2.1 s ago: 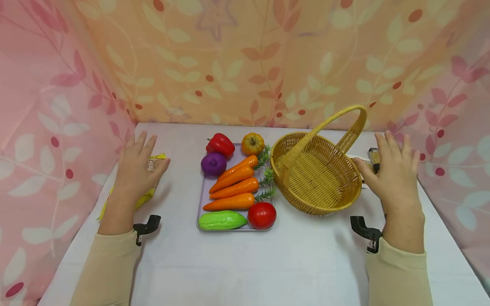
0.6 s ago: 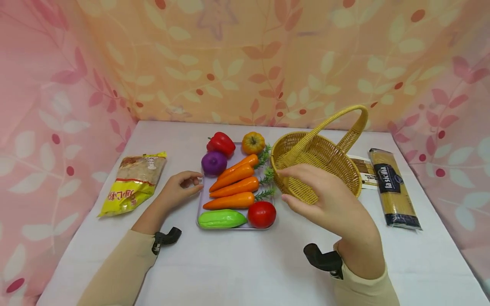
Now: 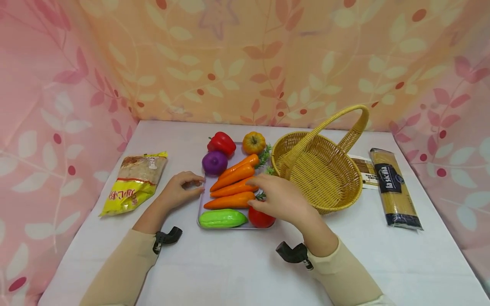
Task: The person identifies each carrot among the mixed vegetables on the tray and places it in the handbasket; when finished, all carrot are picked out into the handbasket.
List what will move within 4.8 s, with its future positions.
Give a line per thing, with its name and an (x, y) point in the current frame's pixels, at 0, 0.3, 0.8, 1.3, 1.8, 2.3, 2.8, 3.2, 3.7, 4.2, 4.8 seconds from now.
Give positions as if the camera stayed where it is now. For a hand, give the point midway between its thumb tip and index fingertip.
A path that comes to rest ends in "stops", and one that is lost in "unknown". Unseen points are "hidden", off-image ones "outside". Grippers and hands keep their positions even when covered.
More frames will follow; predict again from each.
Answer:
orange toy carrot: (232, 201) (232, 201) (232, 201) (228, 197) (230, 196) (258, 189) (337, 166) (377, 153) (345, 154) (326, 157) (324, 161)
right hand: (246, 196) (246, 198) (249, 199) (241, 195) (238, 197) (284, 191) (370, 170) (405, 156) (361, 152) (340, 154) (334, 171)

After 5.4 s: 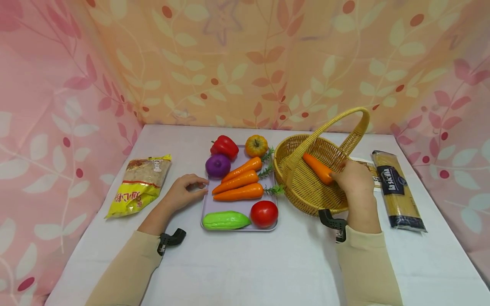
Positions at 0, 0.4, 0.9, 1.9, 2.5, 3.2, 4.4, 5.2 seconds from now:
orange toy carrot: (241, 193) (241, 193) (241, 193) (241, 193) (240, 196) (237, 191) (388, 161) (344, 158)
right hand: (336, 172) (341, 158) (332, 166) (251, 194) (254, 189) (250, 191) (414, 172) (360, 165)

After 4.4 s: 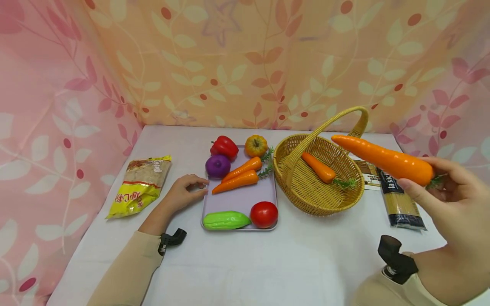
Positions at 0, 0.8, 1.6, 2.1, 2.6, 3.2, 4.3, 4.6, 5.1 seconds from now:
orange toy carrot: (387, 160) (343, 157) (330, 161) (308, 176) stops
right hand: (412, 170) (359, 164) (342, 173) (317, 182) (339, 162) (334, 162) (249, 179) (251, 180) (247, 183)

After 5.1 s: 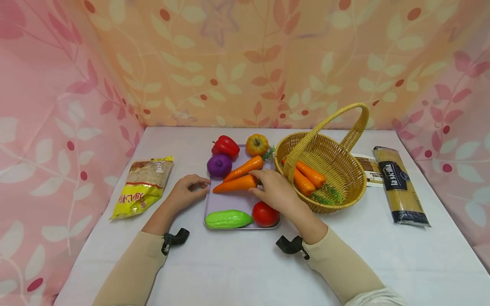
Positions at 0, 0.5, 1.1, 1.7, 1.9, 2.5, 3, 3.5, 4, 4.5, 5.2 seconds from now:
orange toy carrot: (237, 184) (245, 186) (307, 165) (394, 146) (389, 146) (326, 154) (314, 167) stops
orange toy carrot: (247, 167) (247, 167) (247, 167) (247, 167) (247, 167) (247, 167) (247, 167) (247, 167) (247, 167) (242, 171) (238, 193)
right hand: (249, 183) (262, 185) (338, 171) (424, 154) (415, 153) (342, 158) (332, 166) (345, 150) (260, 164) (249, 167) (246, 183)

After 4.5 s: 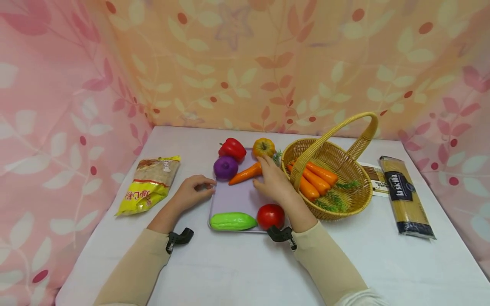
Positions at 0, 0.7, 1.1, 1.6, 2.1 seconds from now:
orange toy carrot: (248, 173) (243, 196) (235, 191) (262, 190) (375, 170)
right hand: (255, 169) (252, 186) (248, 190) (280, 193) (399, 179)

